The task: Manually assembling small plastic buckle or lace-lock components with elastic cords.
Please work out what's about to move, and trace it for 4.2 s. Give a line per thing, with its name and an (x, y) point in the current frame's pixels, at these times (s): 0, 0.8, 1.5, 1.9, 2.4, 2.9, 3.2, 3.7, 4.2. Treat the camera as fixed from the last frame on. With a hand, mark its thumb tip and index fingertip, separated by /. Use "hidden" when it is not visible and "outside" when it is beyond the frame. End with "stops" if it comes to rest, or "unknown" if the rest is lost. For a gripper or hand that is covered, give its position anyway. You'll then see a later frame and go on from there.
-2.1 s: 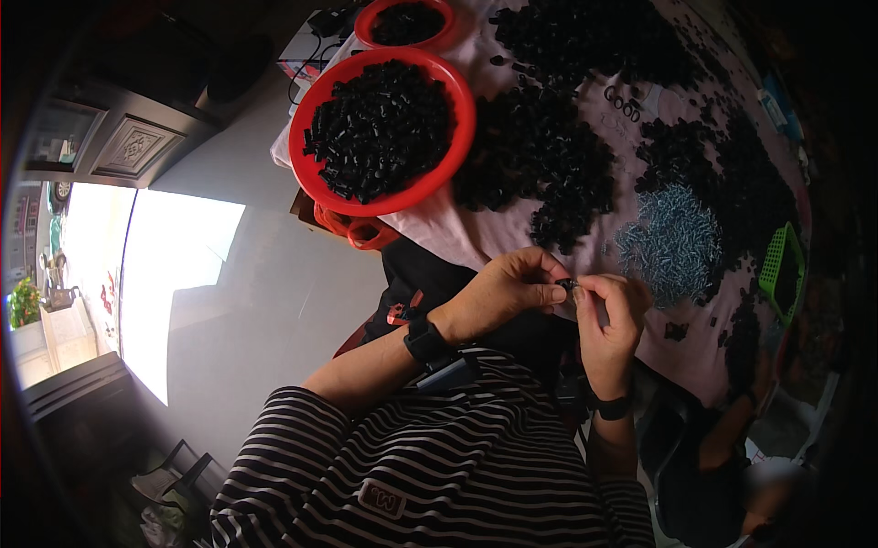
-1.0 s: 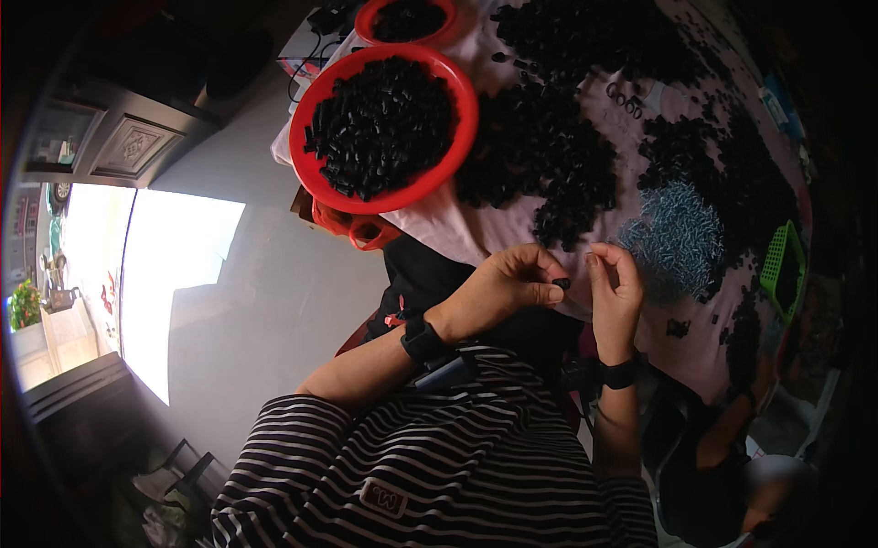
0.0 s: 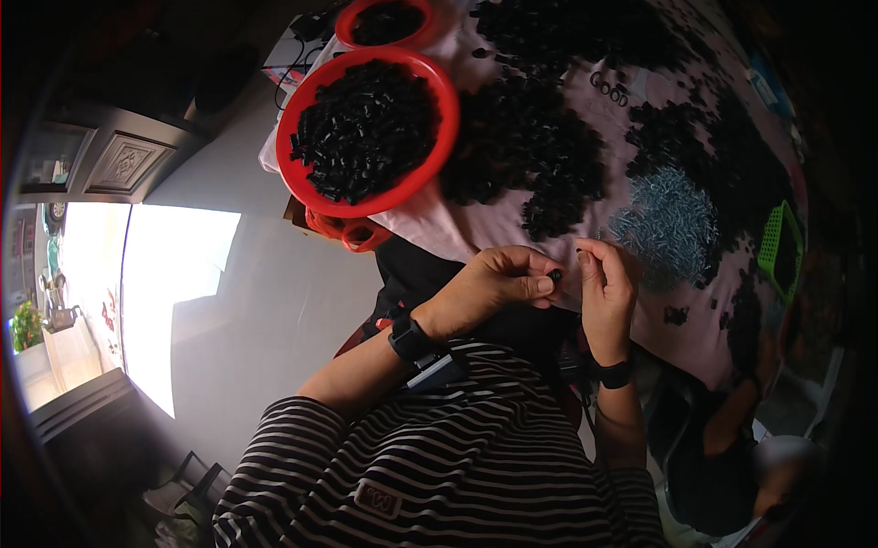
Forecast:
black plastic cord-lock housing: (554, 277) (558, 279) (558, 279) (559, 284) (557, 288) (555, 292) (552, 294) (549, 303) (559, 297)
black plastic cord-lock plunger: (580, 255) (568, 274) (565, 277) hidden hidden hidden hidden hidden hidden
left hand: (547, 283)/(558, 272) (556, 289)/(558, 276) (555, 282)/(557, 280) (557, 277)/(560, 282) (554, 279)/(558, 284) (552, 280)/(552, 301) (551, 281)/(549, 302) (549, 288)/(546, 309) (555, 285)/(557, 291)
right hand: (582, 256)/(582, 242) (569, 274)/(572, 259) (558, 300)/(566, 258) (552, 298)/(563, 264) (548, 297)/(561, 265) (549, 297)/(560, 278) (543, 298)/(557, 279) (539, 303)/(553, 289) (550, 297)/(564, 272)

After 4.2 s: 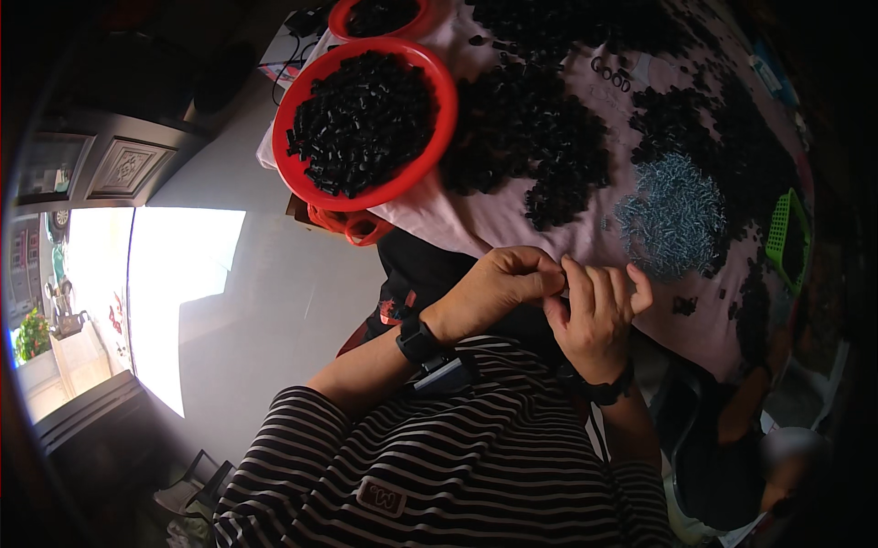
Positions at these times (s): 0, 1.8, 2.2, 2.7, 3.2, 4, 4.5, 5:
small metal spring: hidden hidden hidden hidden hidden (591, 256) (573, 269) hidden
left hand: (559, 275)/(562, 282) (541, 268)/(556, 272) (540, 254)/(557, 260) (530, 246)/(549, 253) (522, 182)/(515, 165) (562, 265)/(569, 259) (564, 279)/(568, 268) (560, 277)/(564, 270)
right hand: (555, 288)/(568, 263) (617, 230)/(618, 227) (607, 233)/(605, 221) (616, 231)/(618, 222) (621, 235)/(625, 220) (597, 259)/(598, 245) (577, 274)/(576, 257) (570, 274)/(568, 248)

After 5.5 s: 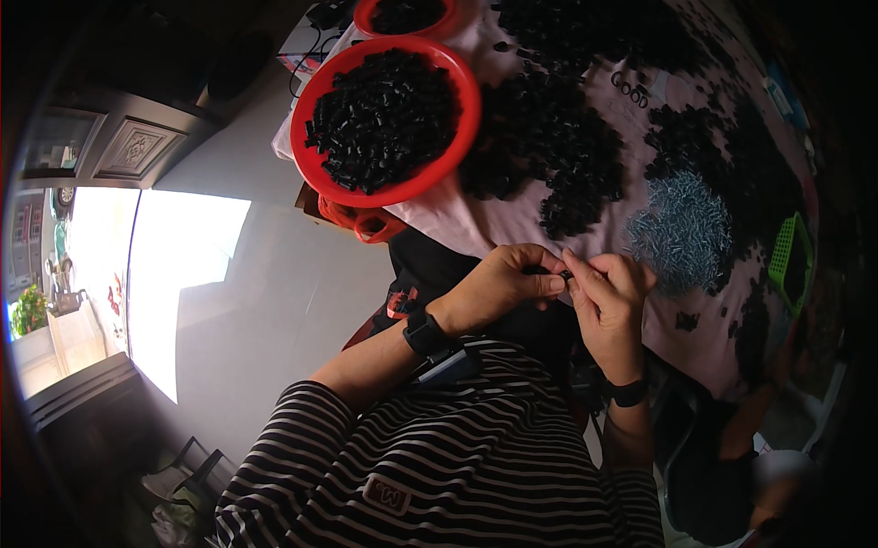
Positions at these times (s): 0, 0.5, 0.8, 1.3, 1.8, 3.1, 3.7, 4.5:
black plastic cord-lock housing: (565, 275) (567, 277) (564, 273) (559, 273) (567, 274) (564, 304) (569, 305) hidden
black plastic cord-lock plunger: hidden hidden hidden (567, 236) (576, 270) hidden hidden hidden
left hand: (562, 283)/(566, 274) (563, 284)/(567, 274) (559, 278)/(563, 274) (555, 281)/(560, 277) (563, 282)/(562, 276) (565, 289)/(558, 304) (570, 286)/(557, 307) (395, 135)/(373, 100)
right hand: (573, 283)/(566, 260) (575, 278)/(573, 263) (573, 280)/(568, 254) (567, 232)/(576, 227) (579, 268)/(579, 261) (556, 301)/(573, 302) (553, 299)/(572, 295) (777, 372)/(780, 280)

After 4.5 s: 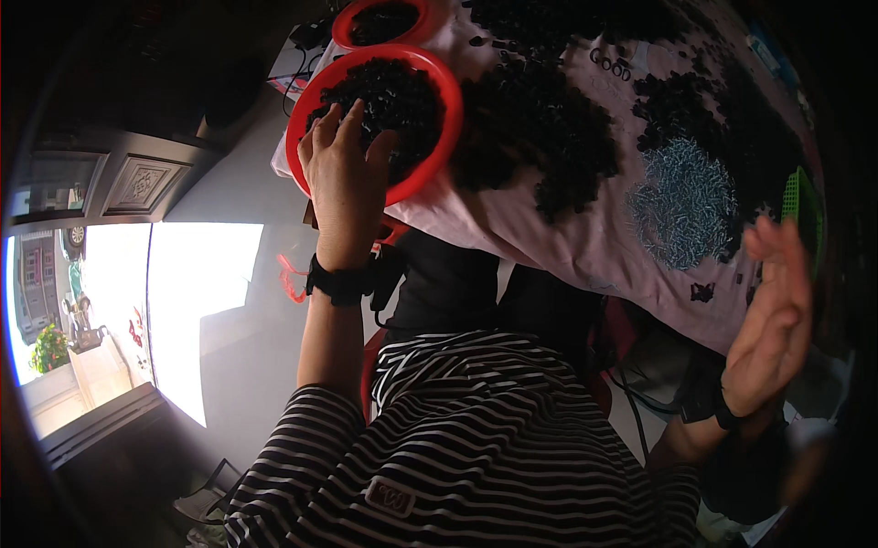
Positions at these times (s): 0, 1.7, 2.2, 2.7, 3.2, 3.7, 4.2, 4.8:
right hand: (794, 316)/(782, 219) (817, 330)/(807, 262) (814, 296)/(799, 236) (682, 230)/(678, 216) unknown

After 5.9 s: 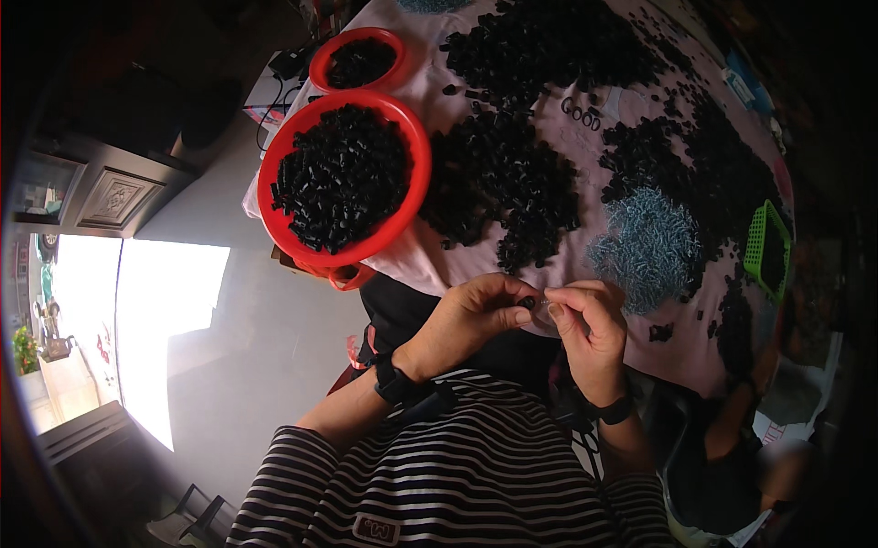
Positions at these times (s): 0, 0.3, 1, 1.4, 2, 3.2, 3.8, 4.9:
black plastic cord-lock housing: (527, 303) (533, 309) (525, 308) (507, 302) (502, 300) (508, 325) (509, 302) (520, 309)
black plastic cord-lock plunger: hidden hidden hidden hidden hidden hidden (547, 260) (527, 308)
left hand: (527, 317)/(534, 296) (534, 326)/(533, 301) (524, 323)/(520, 300) (508, 315)/(505, 296) (504, 314)/(501, 298) (508, 338)/(511, 321) (509, 316)/(517, 299) (521, 323)/(519, 305)
right hand: (554, 305)/(554, 291) (548, 310)/(545, 299) (540, 312)/(531, 285) (493, 205)/(480, 194) (512, 222)/(506, 222) (498, 229)/(499, 225) (547, 262)/(544, 256) (528, 317)/(525, 292)

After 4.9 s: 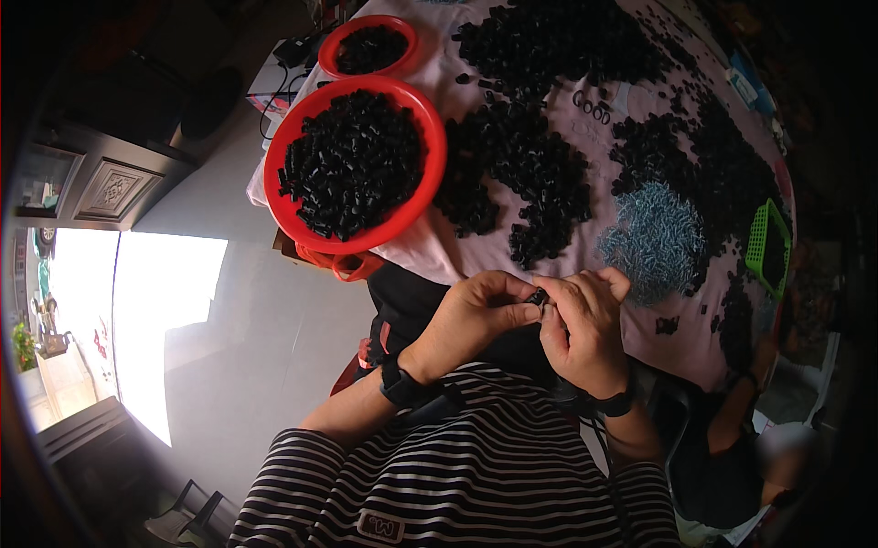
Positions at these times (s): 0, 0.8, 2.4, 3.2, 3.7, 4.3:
left hand: (537, 313)/(534, 295) (540, 309)/(542, 310) (542, 331)/(540, 324) (609, 356)/(590, 351) (561, 265)/(569, 279) (537, 234)/(549, 248)
right hand: (543, 307)/(542, 281) (538, 321)/(548, 289) (609, 237)/(606, 231) (604, 220)/(606, 202) (603, 252)/(604, 248) (590, 256)/(597, 256)

